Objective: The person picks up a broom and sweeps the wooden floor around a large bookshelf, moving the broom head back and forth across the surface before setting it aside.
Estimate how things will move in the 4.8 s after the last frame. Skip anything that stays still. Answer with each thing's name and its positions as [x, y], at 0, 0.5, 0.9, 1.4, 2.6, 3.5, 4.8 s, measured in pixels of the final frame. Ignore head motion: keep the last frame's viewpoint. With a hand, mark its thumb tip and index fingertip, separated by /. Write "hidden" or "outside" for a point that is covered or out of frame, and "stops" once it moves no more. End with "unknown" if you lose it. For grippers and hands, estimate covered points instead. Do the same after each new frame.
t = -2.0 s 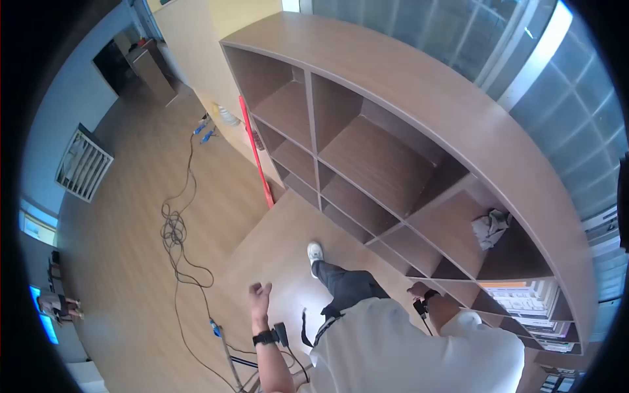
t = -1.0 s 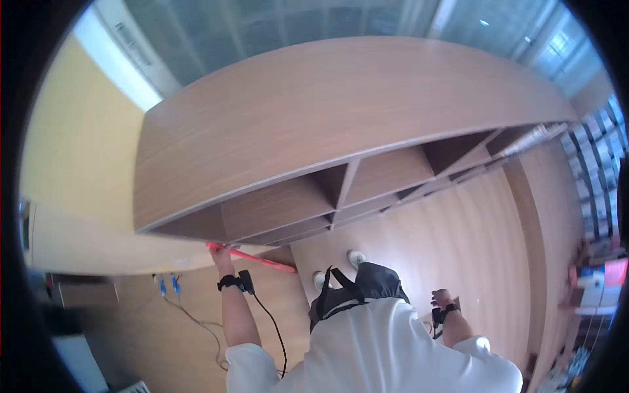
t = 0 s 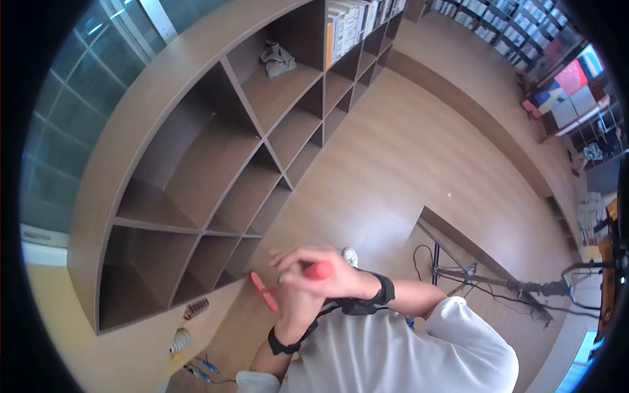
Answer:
red broom: [279, 286] [337, 261] [333, 272] [369, 258] [313, 286] [359, 238] [397, 173]
left hand: [315, 268]/[296, 257] [337, 266]/[333, 267] [321, 277]/[318, 278] [352, 266]/[346, 267] [318, 283]/[309, 287] [406, 219]/[398, 220] [404, 148]/[400, 150]
right hand: [287, 284]/[280, 270] [384, 278]/[393, 280] [343, 279]/[358, 287] [406, 297]/[414, 303] [344, 293]/[360, 297] [485, 206]/[491, 211] [455, 85]/[464, 97]

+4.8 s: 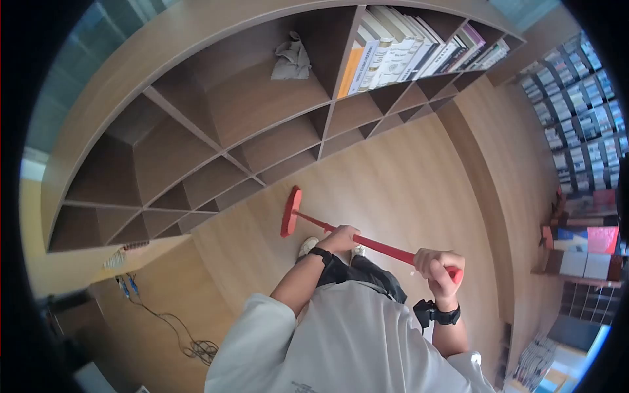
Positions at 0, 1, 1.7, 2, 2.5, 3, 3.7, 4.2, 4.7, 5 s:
red broom: [360, 240] [324, 279] [309, 298] [319, 298] [285, 312] [337, 291] [298, 280] [325, 297] [349, 294] [377, 288]
left hand: [360, 242]/[355, 240] [333, 267]/[329, 262] [326, 280]/[322, 280] [339, 279]/[334, 278] [300, 294]/[295, 295] [357, 272]/[349, 271] [307, 261]/[304, 262] [339, 283]/[332, 281] [354, 285]/[352, 283] [382, 279]/[379, 275]
right hand: [435, 262]/[436, 278] [396, 263]/[406, 263] [342, 330]/[355, 329] [389, 363]/[400, 348] [322, 322]/[340, 335] [411, 363]/[411, 366] [368, 304]/[374, 320] [430, 347]/[428, 349] [444, 317]/[441, 333] [480, 337]/[469, 349]

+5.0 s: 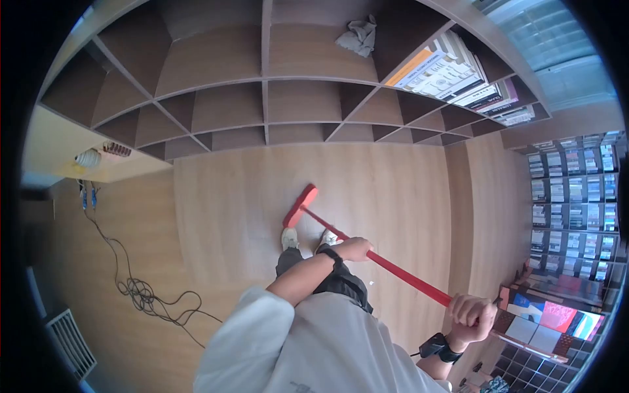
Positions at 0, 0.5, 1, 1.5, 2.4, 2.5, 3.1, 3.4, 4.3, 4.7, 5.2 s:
red broom: [374, 256] [322, 251] [389, 264] [405, 242] [468, 216] [458, 201] [474, 181] [481, 173] [512, 206] [493, 198] [510, 178]
left hand: [367, 260]/[364, 256] [316, 253]/[312, 251] [369, 266]/[368, 263] [370, 236]/[362, 233] [430, 213]/[430, 211] [425, 198]/[425, 195] [449, 197]/[442, 193] [456, 191]/[447, 187] [487, 213]/[481, 208] [464, 204]/[460, 202] [485, 189]/[482, 186]
right hand: [490, 305]/[471, 326] [433, 272]/[424, 296] [491, 314]/[470, 330] [483, 272]/[479, 284] [528, 247]/[518, 258] [510, 224]/[504, 235] [533, 190]/[527, 207] [542, 187]/[537, 200] [548, 229]/[547, 235] [534, 212]/[532, 220] [554, 193]/[550, 202]

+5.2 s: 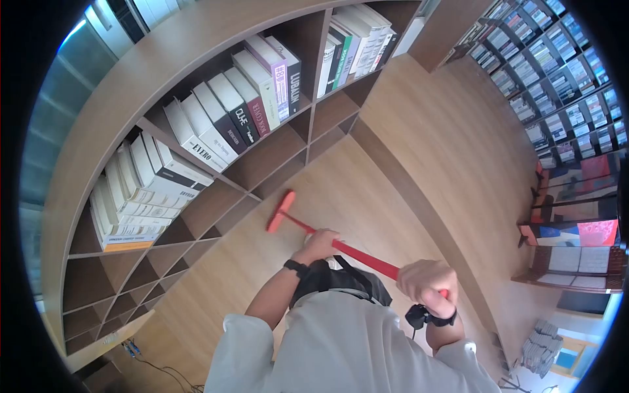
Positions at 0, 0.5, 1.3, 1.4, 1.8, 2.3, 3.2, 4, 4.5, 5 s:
red broom: [338, 245] [340, 235] [346, 236] [375, 223] [453, 213] [452, 204] [504, 148] [512, 111] [521, 78] [509, 42]
left hand: [343, 244]/[336, 242] [354, 239]/[345, 238] [343, 246]/[335, 247] [369, 233]/[358, 234] [428, 225]/[420, 223] [421, 216]/[417, 216] [502, 157]/[500, 153] [505, 125]/[501, 121] [497, 104]/[495, 102] [483, 73]/[481, 72]
right hand: [422, 292]/[431, 298] [397, 269]/[406, 289] [414, 241]/[429, 245] [444, 237]/[459, 241] [519, 234]/[522, 239] [513, 207]/[516, 214] [607, 238]/[603, 236] [585, 144]/[581, 150] [568, 77]/[567, 84] [554, 27]/[556, 38]

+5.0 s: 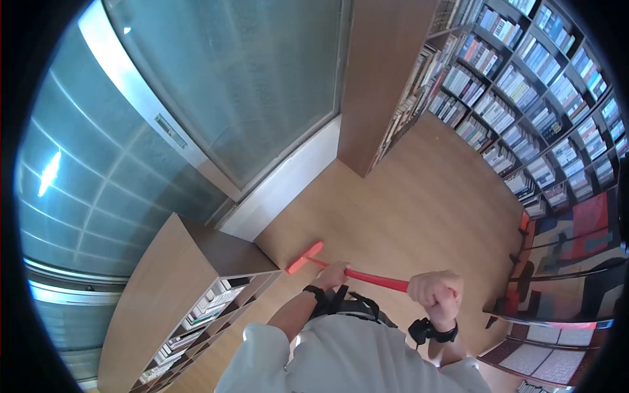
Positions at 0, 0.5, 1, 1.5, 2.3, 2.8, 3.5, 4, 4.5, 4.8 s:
red broom: [352, 273] [298, 237] [343, 237] [297, 229] [348, 228] [423, 223] [412, 196] [441, 159] [402, 134] [433, 141]
left hand: [347, 278]/[348, 273] [306, 243]/[305, 240] [355, 254]/[356, 247] [307, 238]/[305, 234] [340, 244]/[341, 235] [400, 236]/[400, 233] [382, 211]/[379, 207] [426, 189]/[423, 188] [389, 161]/[385, 161] [424, 174]/[420, 173]
right hand: [437, 285]/[433, 304] [337, 240]/[347, 254] [383, 232]/[391, 254] [334, 237]/[342, 246] [404, 248]/[416, 255] [481, 225]/[487, 232] [465, 187]/[469, 196] [501, 138]/[505, 151] [449, 112]/[454, 119] [482, 109]/[486, 121]

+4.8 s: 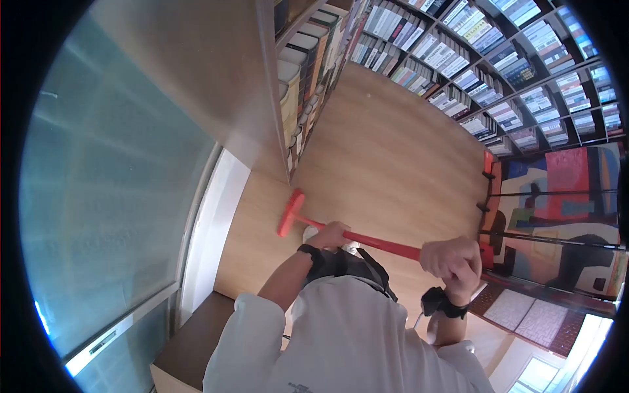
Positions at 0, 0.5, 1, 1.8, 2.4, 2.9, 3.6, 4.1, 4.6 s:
red broom: [351, 236] [313, 237] [376, 230] [424, 194] [451, 159] [476, 126] [444, 83] [483, 81] [468, 60]
left hand: [351, 240]/[346, 235] [318, 244]/[311, 243] [374, 238]/[368, 236] [396, 206]/[391, 204] [412, 163]/[411, 162] [447, 146]/[448, 142] [421, 108]/[419, 108] [455, 99]/[454, 98] [439, 73]/[436, 72]
right hand: [443, 262]/[446, 276] [407, 256]/[418, 265] [454, 283]/[457, 292] [500, 205]/[500, 219] [514, 175]/[514, 185] [529, 127]/[530, 134] [498, 73]/[502, 85] [526, 76]/[528, 85] [512, 61]/[512, 68]

